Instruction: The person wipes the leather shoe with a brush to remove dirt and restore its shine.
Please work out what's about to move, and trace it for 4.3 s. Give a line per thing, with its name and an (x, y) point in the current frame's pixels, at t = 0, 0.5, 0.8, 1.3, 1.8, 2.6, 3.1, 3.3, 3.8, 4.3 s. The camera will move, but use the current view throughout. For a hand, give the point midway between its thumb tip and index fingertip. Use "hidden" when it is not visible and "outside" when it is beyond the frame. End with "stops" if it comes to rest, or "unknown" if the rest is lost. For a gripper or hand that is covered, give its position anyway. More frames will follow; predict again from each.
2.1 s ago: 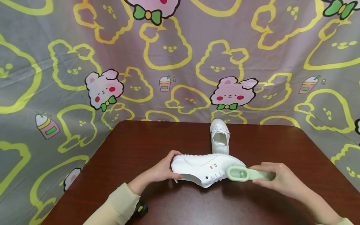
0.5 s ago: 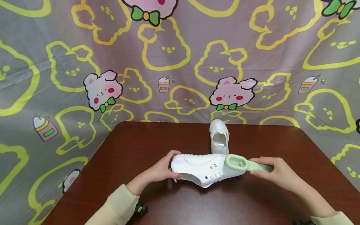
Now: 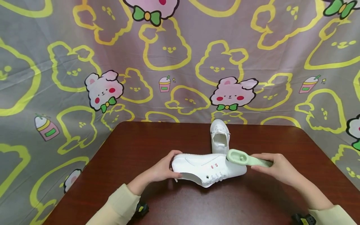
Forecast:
light green shoe brush: (249, 160) (236, 173) (239, 169) (245, 160) (240, 165) (235, 167) (238, 161) (231, 174) (245, 154) (231, 166)
right hand: (251, 163) (238, 176) (241, 172) (246, 163) (242, 168) (237, 171) (240, 165) (234, 175) (246, 159) (235, 171)

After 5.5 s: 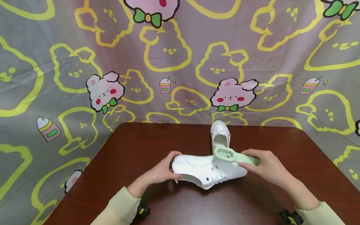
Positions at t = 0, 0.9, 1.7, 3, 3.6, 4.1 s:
light green shoe brush: (236, 157) (231, 158) (232, 154) (220, 166) (215, 173) (225, 153)
right hand: (239, 163) (235, 164) (234, 161) (224, 171) (220, 176) (229, 158)

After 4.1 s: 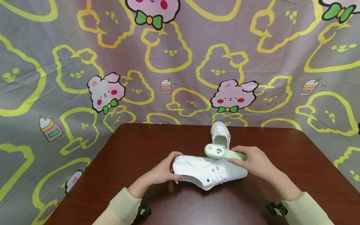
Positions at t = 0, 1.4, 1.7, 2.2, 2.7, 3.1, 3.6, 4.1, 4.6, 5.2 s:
light green shoe brush: (225, 153) (212, 176) (220, 155) (209, 170) (209, 162) (209, 160) (205, 165) (209, 152) (199, 164) (201, 154)
right hand: (229, 159) (217, 178) (223, 161) (214, 174) (214, 167) (214, 164) (210, 169) (214, 157) (204, 166) (206, 158)

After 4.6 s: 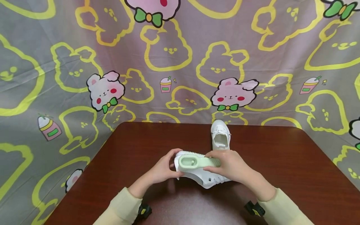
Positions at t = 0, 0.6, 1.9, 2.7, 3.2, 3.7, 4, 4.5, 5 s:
light green shoe brush: (200, 162) (202, 152) (191, 159) (190, 159) (190, 162) (202, 152) (199, 166) (212, 149) (218, 148)
right hand: (205, 165) (207, 156) (196, 162) (194, 162) (195, 165) (205, 158) (205, 168) (217, 152) (223, 152)

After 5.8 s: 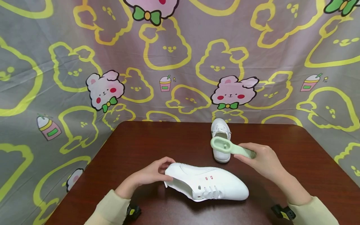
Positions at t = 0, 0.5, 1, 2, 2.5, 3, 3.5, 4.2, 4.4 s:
white leather shoe: (207, 183) (206, 179) (206, 177) (205, 175) (205, 175) (205, 174) (197, 175) (177, 150) (176, 147)
light green shoe brush: (232, 148) (245, 148) (248, 149) (253, 154) (251, 154) (251, 154) (252, 153) (260, 153) (260, 153)
left hand: (174, 172) (177, 170) (176, 165) (178, 162) (173, 169) (172, 168) (164, 169) (150, 157) (151, 155)
right hand: (237, 153) (250, 152) (253, 153) (257, 158) (255, 158) (255, 158) (257, 158) (265, 158) (265, 158)

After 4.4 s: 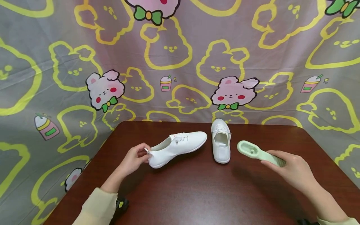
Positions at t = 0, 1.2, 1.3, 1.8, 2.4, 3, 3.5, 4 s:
white leather shoe: (177, 148) (188, 144) (190, 144) (196, 142) (199, 142) stops
left hand: (151, 155) (180, 156) (183, 156) (195, 154) (203, 153) (196, 148) (176, 152) (163, 157)

